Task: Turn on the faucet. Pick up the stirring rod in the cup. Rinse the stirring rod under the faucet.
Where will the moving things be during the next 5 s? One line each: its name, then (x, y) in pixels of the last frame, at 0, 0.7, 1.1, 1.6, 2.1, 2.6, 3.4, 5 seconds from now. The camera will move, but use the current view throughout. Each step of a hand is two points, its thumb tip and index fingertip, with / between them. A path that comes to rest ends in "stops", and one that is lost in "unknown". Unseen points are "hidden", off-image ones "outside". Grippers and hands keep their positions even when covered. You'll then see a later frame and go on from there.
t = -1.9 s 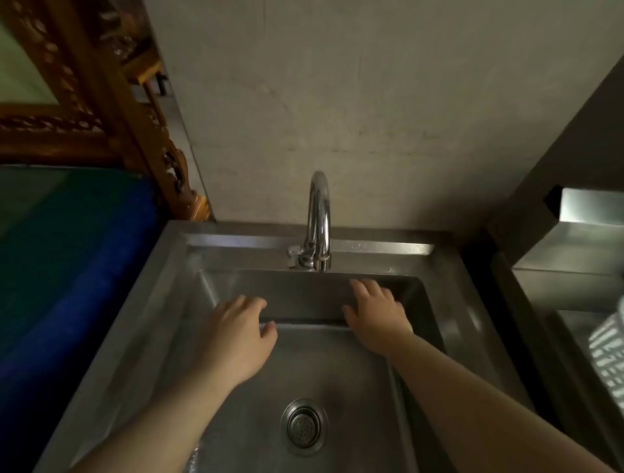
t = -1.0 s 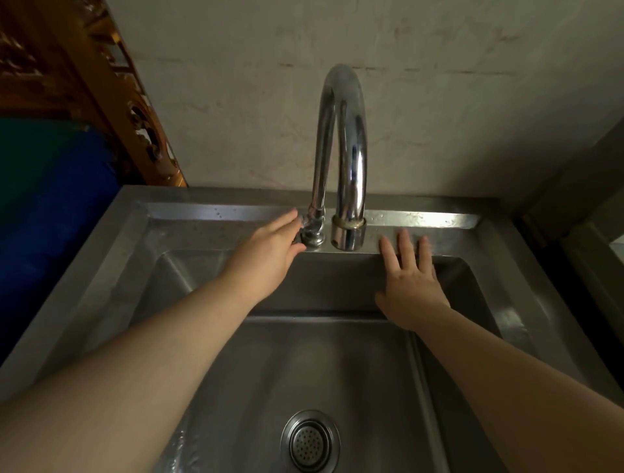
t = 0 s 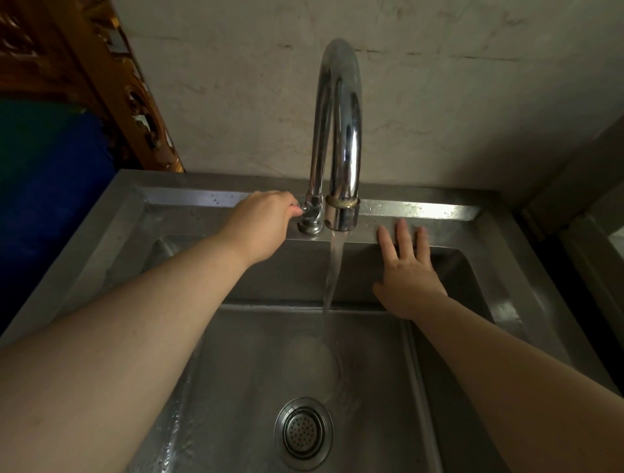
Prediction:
left hand: (287, 208)/(290, 219) (271, 224)/(262, 193) (11, 352)/(24, 299) unknown
right hand: (377, 280)/(384, 222) (377, 283)/(383, 222) (387, 392)/(387, 367) unknown

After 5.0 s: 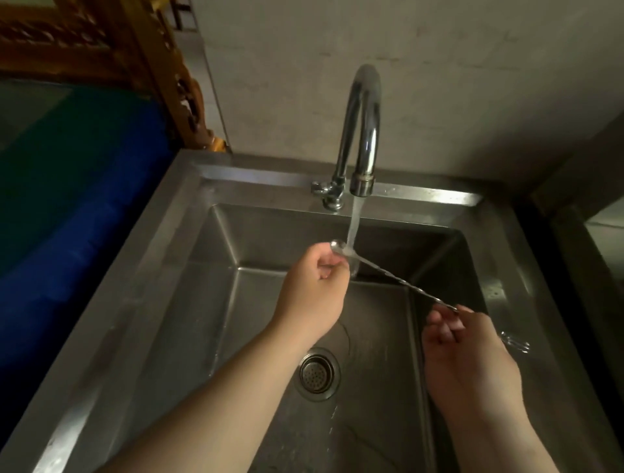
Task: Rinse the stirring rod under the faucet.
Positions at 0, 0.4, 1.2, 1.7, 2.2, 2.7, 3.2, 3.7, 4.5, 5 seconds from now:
twisted metal stirring rod: (427, 295) (394, 299) (342, 267) (355, 290) (337, 260) (314, 254) (324, 257) (340, 274) (335, 327) (351, 359)
left hand: (348, 259)/(352, 254) (363, 230)/(371, 235) (326, 197)/(339, 205) (372, 217)/(377, 229) (312, 210)/(319, 212) (282, 238)/(284, 240) (287, 268)/(290, 269) (337, 292)/(350, 294) (271, 288)/(256, 256) (242, 299)/(218, 264)
right hand: (460, 313)/(464, 302) (394, 329)/(405, 333) (334, 227)/(317, 243) (356, 254)/(343, 286) (339, 257)/(335, 278) (350, 254)/(354, 263) (349, 231)/(352, 238) (344, 216)/(343, 239) (348, 370)/(344, 375) (351, 400)/(348, 398)

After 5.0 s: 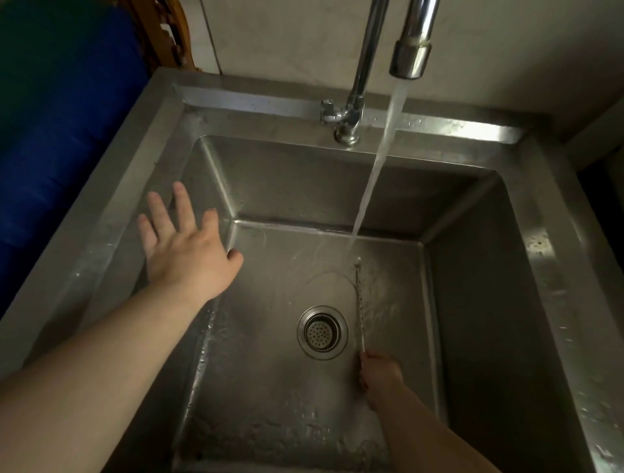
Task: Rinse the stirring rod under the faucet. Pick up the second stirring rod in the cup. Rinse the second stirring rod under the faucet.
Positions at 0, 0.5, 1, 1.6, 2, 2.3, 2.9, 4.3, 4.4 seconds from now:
twisted metal stirring rod: (361, 317) (358, 314) (360, 303) stops
twisted metal stirring rod: hidden hidden hidden outside outside outside outside (470, 255) (452, 253)
left hand: (238, 248)/(209, 208) (237, 247)/(207, 205) (158, 179)/(147, 158) unknown
right hand: (359, 358)/(356, 357) (354, 364)/(355, 355) (283, 317)/(273, 308) outside outside outside outside (492, 271)/(487, 268) (465, 276)/(465, 278)

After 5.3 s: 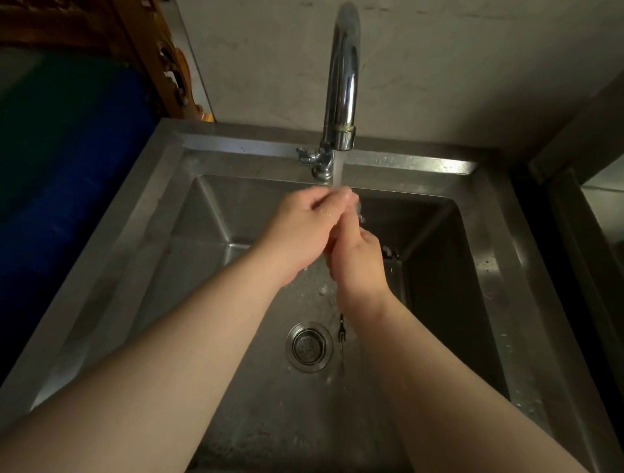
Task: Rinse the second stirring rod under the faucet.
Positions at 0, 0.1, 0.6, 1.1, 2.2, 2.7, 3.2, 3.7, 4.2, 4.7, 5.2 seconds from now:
twisted metal stirring rod: (342, 268) (343, 264) (327, 258) (328, 229) (313, 231) (315, 254) (316, 251) (334, 293) (356, 326) stops
left hand: (345, 186)/(362, 190) (342, 186)/(361, 190) (321, 173)/(335, 180) (317, 200)/(328, 202) (303, 260)/(305, 258) (318, 271)/(332, 277) (297, 218)/(296, 227) (233, 261)/(201, 217) (221, 280)/(188, 248) (221, 279)/(188, 254) (223, 278)/(190, 256)
right hand: (346, 194)/(318, 245) (345, 193)/(313, 241) (322, 209)/(312, 242) (324, 215)/(321, 244) (324, 202)/(329, 207) (312, 192)/(311, 209) (353, 273)/(344, 267) (338, 329)/(340, 342) (356, 347)/(355, 351) (359, 348)/(362, 352) (325, 217)/(321, 209)

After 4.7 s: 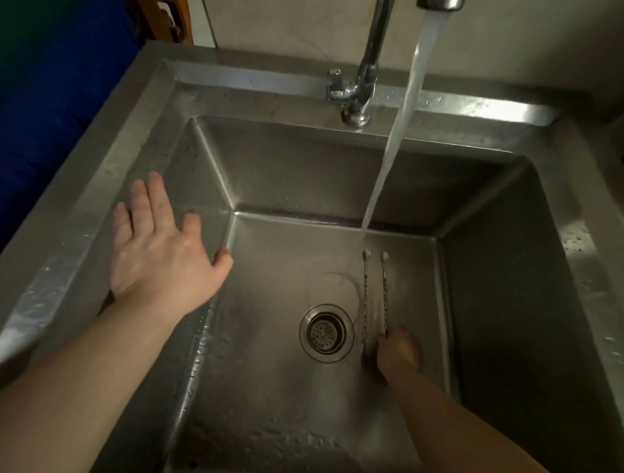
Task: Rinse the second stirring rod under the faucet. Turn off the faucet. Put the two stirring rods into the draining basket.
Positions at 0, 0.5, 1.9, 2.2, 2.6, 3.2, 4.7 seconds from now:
left hand: (224, 250)/(183, 217) (226, 249)/(185, 220) (228, 250)/(187, 221) (281, 257)/(258, 225) (368, 329)/(364, 329) (359, 329)/(356, 337) unknown
right hand: (385, 337)/(388, 340) (364, 170)/(357, 160) (348, 183)/(336, 105) (391, 230)/(395, 197) (397, 331)/(396, 337) (392, 333)/(387, 336) unknown

